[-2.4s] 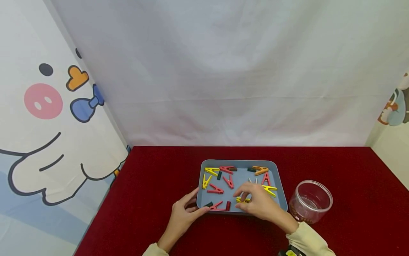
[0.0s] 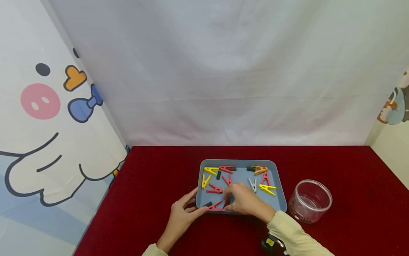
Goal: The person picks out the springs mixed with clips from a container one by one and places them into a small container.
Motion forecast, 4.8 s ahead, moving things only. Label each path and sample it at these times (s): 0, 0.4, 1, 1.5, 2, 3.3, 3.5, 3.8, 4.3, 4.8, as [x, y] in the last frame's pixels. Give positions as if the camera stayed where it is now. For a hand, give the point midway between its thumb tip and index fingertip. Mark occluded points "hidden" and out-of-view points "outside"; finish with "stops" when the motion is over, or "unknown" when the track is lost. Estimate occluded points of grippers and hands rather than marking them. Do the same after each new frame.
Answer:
red coil spring: [228, 203] [227, 203] [229, 201] [230, 200] [232, 200] [237, 200] [239, 199] [241, 198] [245, 195] [250, 193]
right hand: [220, 201] [221, 200] [224, 198] [226, 198] [227, 197] [231, 196] [233, 195] [235, 195] [239, 193] [244, 192]

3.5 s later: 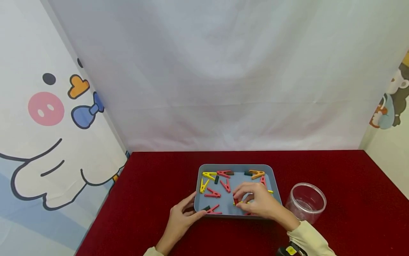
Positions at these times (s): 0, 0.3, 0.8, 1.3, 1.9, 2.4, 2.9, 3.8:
red coil spring: [236, 201] [238, 201] [242, 198] [246, 195] [252, 194] [257, 193] [264, 192] [277, 190]
right hand: [230, 198] [232, 198] [236, 196] [241, 194] [247, 193] [251, 192] [259, 191] [270, 190]

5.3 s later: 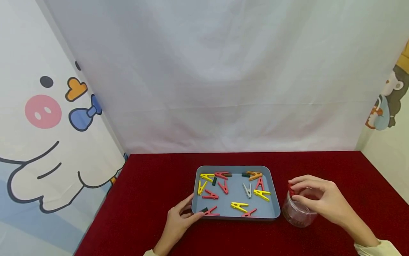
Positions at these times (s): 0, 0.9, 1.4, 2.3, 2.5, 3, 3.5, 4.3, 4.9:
right hand: [284, 190] [292, 193] [295, 193] [281, 188] [276, 188] [266, 187] [256, 187] [244, 188] [237, 189]

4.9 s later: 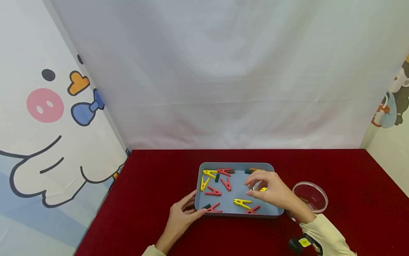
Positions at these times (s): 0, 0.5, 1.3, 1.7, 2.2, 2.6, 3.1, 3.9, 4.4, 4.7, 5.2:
dark green coil spring: [206, 207] [206, 207] [206, 207] [206, 207] [206, 207] [206, 207] [206, 207] [205, 206] [206, 203] [208, 202] [212, 200]
right hand: [241, 186] [233, 185] [222, 188] [219, 189] [215, 193] [211, 197] [206, 198] [205, 200] [205, 198] [207, 197] [210, 197]

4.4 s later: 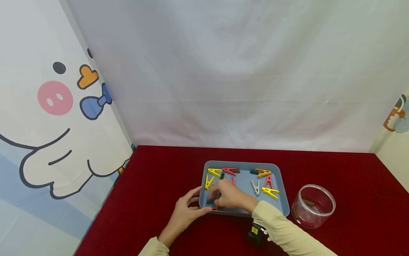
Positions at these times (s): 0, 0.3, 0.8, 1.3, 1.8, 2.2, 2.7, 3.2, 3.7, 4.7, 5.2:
dark green coil spring: [211, 201] [212, 200] [216, 199] [222, 197] [228, 195] [233, 192] [238, 191] [243, 190] [248, 190] [258, 191] [269, 191]
right hand: [210, 197] [211, 196] [215, 196] [220, 194] [225, 192] [229, 189] [234, 187] [240, 187] [243, 187] [253, 188] [265, 188]

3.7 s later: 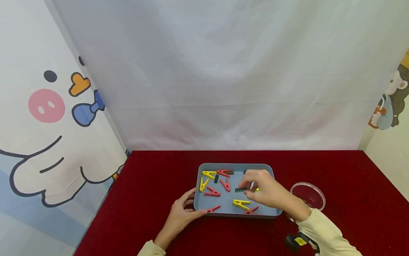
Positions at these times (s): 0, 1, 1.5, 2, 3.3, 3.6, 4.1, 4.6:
dark green coil spring: [241, 190] [251, 190] [261, 190] [268, 190] [285, 192] [288, 191] [298, 191] [301, 193]
right hand: [236, 187] [246, 188] [257, 188] [263, 188] [280, 190] [284, 189] [291, 190] [295, 191]

